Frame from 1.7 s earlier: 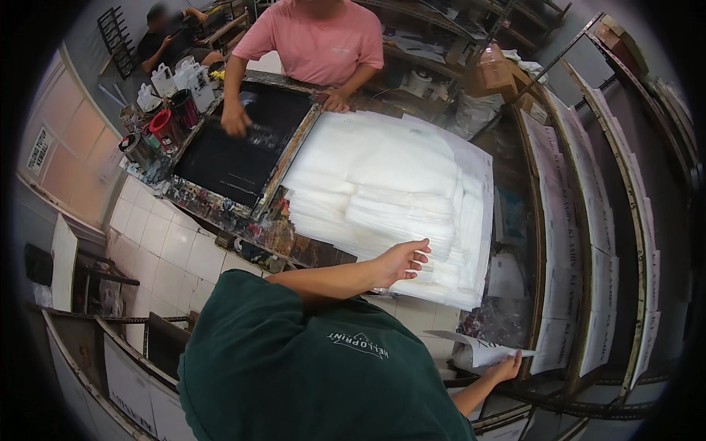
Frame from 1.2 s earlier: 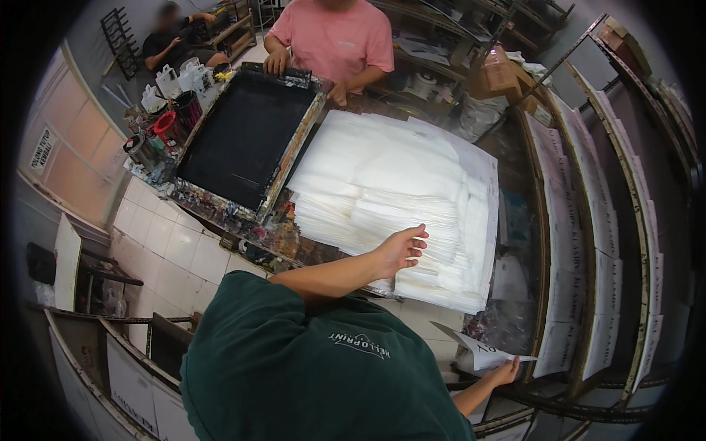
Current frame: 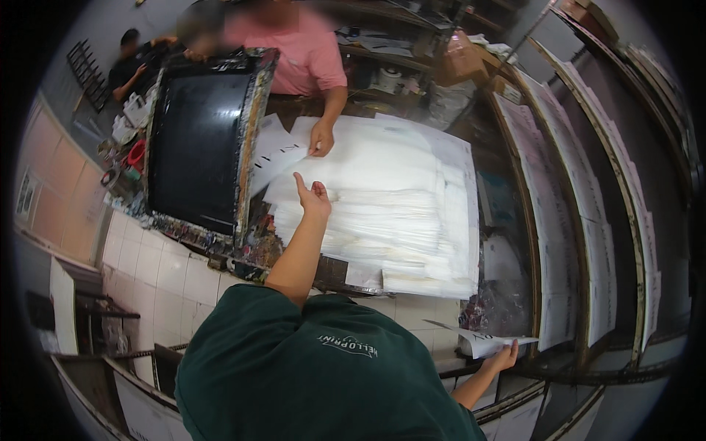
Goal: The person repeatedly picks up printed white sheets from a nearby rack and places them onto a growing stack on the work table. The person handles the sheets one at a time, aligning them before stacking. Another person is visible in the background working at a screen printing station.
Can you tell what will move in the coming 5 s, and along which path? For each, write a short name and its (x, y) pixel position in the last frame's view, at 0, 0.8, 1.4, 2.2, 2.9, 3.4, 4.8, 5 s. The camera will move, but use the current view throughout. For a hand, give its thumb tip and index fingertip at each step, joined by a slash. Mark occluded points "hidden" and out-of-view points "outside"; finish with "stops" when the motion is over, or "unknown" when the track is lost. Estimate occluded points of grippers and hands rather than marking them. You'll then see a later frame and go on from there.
white sheet printed KLAMBY: (483, 342) (444, 386) outside outside outside stops
white sheet printed KLAMBY: (274, 154) (478, 210) (491, 358) (430, 381) (458, 382) (461, 374) (452, 386) (454, 381)
left hand: (293, 174)/(309, 179) (476, 222)/(484, 232) (473, 355)/(477, 364) (432, 356)/(430, 368) (448, 358)/(446, 370) (434, 367)/(432, 377) (366, 257)/(377, 266) (370, 254)/(379, 263)
right hand: (505, 347)/(515, 339) (437, 427)/(450, 423) outside outside outside (455, 370)/(461, 368) (482, 393)/(497, 389) (480, 393)/(495, 388)

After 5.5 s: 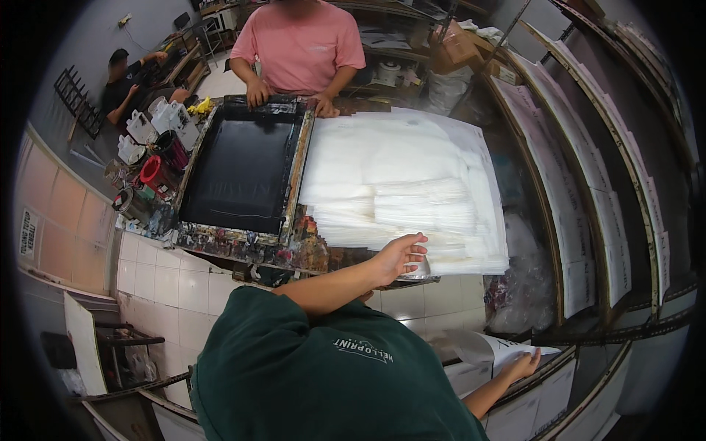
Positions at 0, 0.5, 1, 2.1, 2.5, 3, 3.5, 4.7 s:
white sheet printed KLAMBY: (496, 351) (496, 354) (495, 356) (492, 367) (403, 378) outside outside outside
white sheet printed KLAMBY: hidden hidden hidden (352, 166) (444, 254) (425, 361) (371, 381) (381, 376)
left hand: (420, 235)/(425, 243) (406, 223)/(411, 228) (378, 207)/(379, 211) (365, 153)/(369, 155) (452, 270)/(466, 284) (385, 376)/(386, 403) (351, 376)/(349, 392) (375, 363)/(377, 374)
right hand: (528, 355)/(539, 347) (522, 360)/(533, 352) (525, 365)/(536, 358) (492, 379)/(511, 370) (396, 419)/(412, 413) outside outside outside

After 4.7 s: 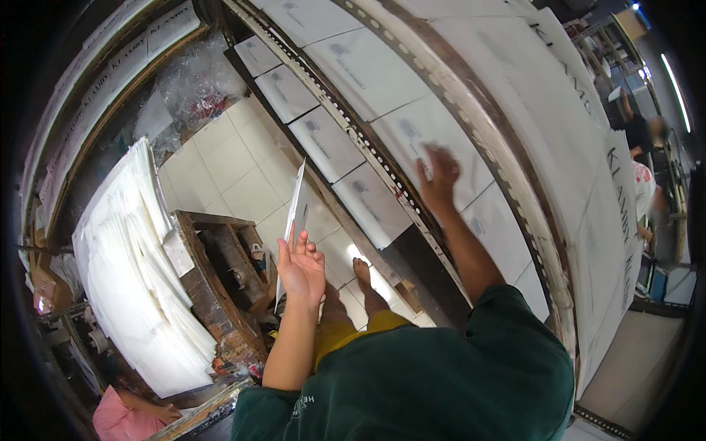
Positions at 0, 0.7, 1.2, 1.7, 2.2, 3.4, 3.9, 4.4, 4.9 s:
white sheet printed KLAMBY: (293, 220) (281, 254) (295, 232) (311, 197) (302, 173) (332, 200) (388, 237) (502, 241) (499, 223)
white sheet printed KLAMBY: hidden hidden hidden hidden hidden (157, 358) (134, 291) (317, 284) (355, 261)
left hand: (279, 240)/(295, 224) (269, 266)/(283, 245) (306, 330)/(336, 338) (214, 339)/(232, 328) (197, 345)/(210, 336) (155, 338)/(155, 327) (137, 282)/(136, 263) (318, 298)/(329, 270) (334, 285)/(344, 281)
right hand: (417, 163)/(427, 144) (269, 267)/(269, 243) (306, 199)/(292, 193) (307, 151)/(288, 135) (307, 134)/(290, 117) (346, 162)/(332, 142) (456, 228)/(448, 216) (554, 200)/(553, 195) (552, 186)/(550, 181)

